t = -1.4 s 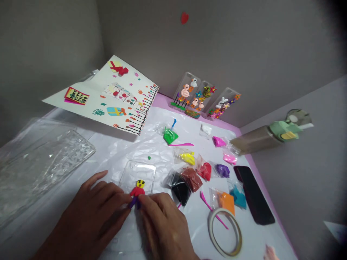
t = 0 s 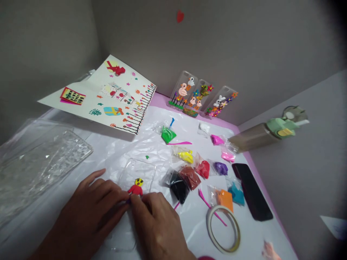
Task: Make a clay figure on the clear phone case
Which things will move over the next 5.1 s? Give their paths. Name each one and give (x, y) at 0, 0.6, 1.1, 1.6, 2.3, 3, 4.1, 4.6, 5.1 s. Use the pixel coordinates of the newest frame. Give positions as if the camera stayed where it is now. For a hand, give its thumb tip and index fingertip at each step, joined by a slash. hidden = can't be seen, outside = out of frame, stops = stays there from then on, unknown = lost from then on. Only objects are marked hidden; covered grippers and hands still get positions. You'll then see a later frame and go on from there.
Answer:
left hand: (122, 202)/(128, 201) (123, 204)/(128, 201) (122, 203)/(126, 203) (123, 204)/(126, 205) (127, 204)/(125, 204) (121, 204)/(115, 189) unknown
right hand: (136, 208)/(130, 195) (142, 205)/(137, 198) (137, 205)/(131, 199) (137, 208)/(132, 198) (141, 208)/(134, 208) (142, 210)/(139, 196) unknown

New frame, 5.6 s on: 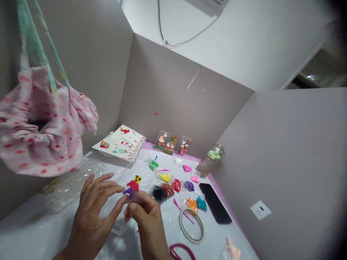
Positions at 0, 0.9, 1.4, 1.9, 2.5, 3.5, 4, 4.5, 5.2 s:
right hand: (127, 204)/(125, 207) (127, 204)/(126, 196) (122, 209)/(126, 195) (123, 208)/(126, 197) (126, 203)/(124, 194) (127, 201)/(126, 200) (130, 199)/(129, 197) (130, 199)/(128, 196) (123, 203)/(123, 199)

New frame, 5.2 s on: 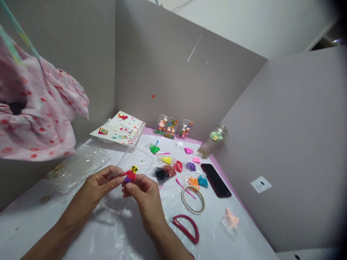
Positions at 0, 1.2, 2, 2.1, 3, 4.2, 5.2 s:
left hand: (126, 176)/(124, 177) (127, 175)/(122, 185) (128, 177)/(126, 185) (129, 178)/(127, 186) (124, 171)/(126, 176) (120, 175)/(111, 168) (123, 177)/(126, 173)
right hand: (123, 183)/(124, 180) (131, 176)/(125, 181) (128, 179)/(128, 181) (128, 179)/(128, 182) (130, 183)/(135, 183) (134, 176)/(135, 174) (128, 181)/(131, 176)

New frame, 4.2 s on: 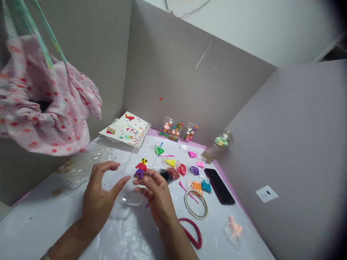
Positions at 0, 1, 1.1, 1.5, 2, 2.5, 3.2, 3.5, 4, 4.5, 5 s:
left hand: (127, 174)/(119, 167) (130, 176)/(133, 173) (130, 176)/(132, 173) (130, 176)/(132, 173) (131, 176)/(133, 174) (132, 177)/(132, 176) (131, 175)/(132, 173) (131, 175)/(131, 172) (131, 175)/(132, 172) (131, 176)/(132, 175) (128, 176)/(135, 170)
right hand: (142, 176)/(142, 174) (136, 181)/(138, 175) (135, 182)/(137, 175) (134, 182)/(137, 176) (137, 180)/(139, 175) (138, 179)/(141, 174) (134, 181)/(137, 176) (134, 181)/(137, 176) (135, 182)/(137, 176) (138, 180)/(140, 175) (137, 179)/(139, 174)

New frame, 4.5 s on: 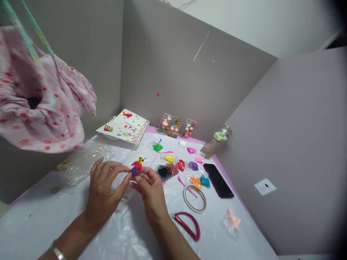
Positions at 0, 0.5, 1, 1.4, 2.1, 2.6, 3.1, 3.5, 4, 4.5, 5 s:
clear phone case with clay figure: (135, 170) (135, 171) (137, 170) (138, 170) (136, 170) (136, 170) (139, 177) (128, 182) (128, 195) stops
left hand: (128, 172)/(129, 171) (126, 172)/(132, 166) (126, 173)/(134, 167) (128, 174)/(133, 167) (131, 174)/(130, 171) (132, 175)/(133, 174) (130, 174)/(128, 173) (114, 186)/(115, 179) (111, 203)/(112, 205) (128, 168)/(131, 170) (152, 171)/(151, 174)
right hand: (135, 175)/(137, 171) (134, 175)/(137, 170) (136, 174)/(138, 170) (136, 174)/(138, 170) (136, 175)/(138, 171) (136, 176)/(139, 171) (137, 177)/(137, 171) (134, 179)/(136, 169) (163, 176)/(162, 170) (165, 177)/(165, 163) (159, 178)/(156, 168)

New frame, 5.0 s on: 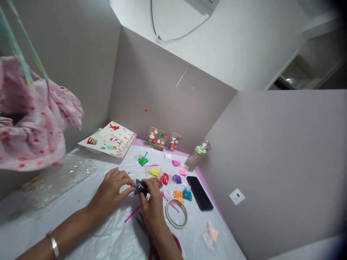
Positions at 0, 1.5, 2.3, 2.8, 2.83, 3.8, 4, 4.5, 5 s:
bag of black clay: (141, 188) (137, 192) (137, 194) (136, 192) (137, 191) (144, 186) (143, 187) (139, 190) (135, 193)
left hand: (135, 186)/(134, 189) (131, 190)/(134, 186) (132, 189)/(134, 190) (131, 191)/(127, 194) (130, 190)/(127, 193) (128, 180)/(126, 183) (136, 185)/(127, 195) (127, 174)/(121, 183) (134, 184)/(123, 193)
right hand: (142, 193)/(139, 183) (140, 195)/(136, 194) (139, 197)/(135, 195) (139, 195)/(135, 191) (141, 194)/(137, 190) (145, 191)/(143, 183) (144, 192)/(142, 184) (140, 194)/(139, 186) (133, 197)/(135, 187)

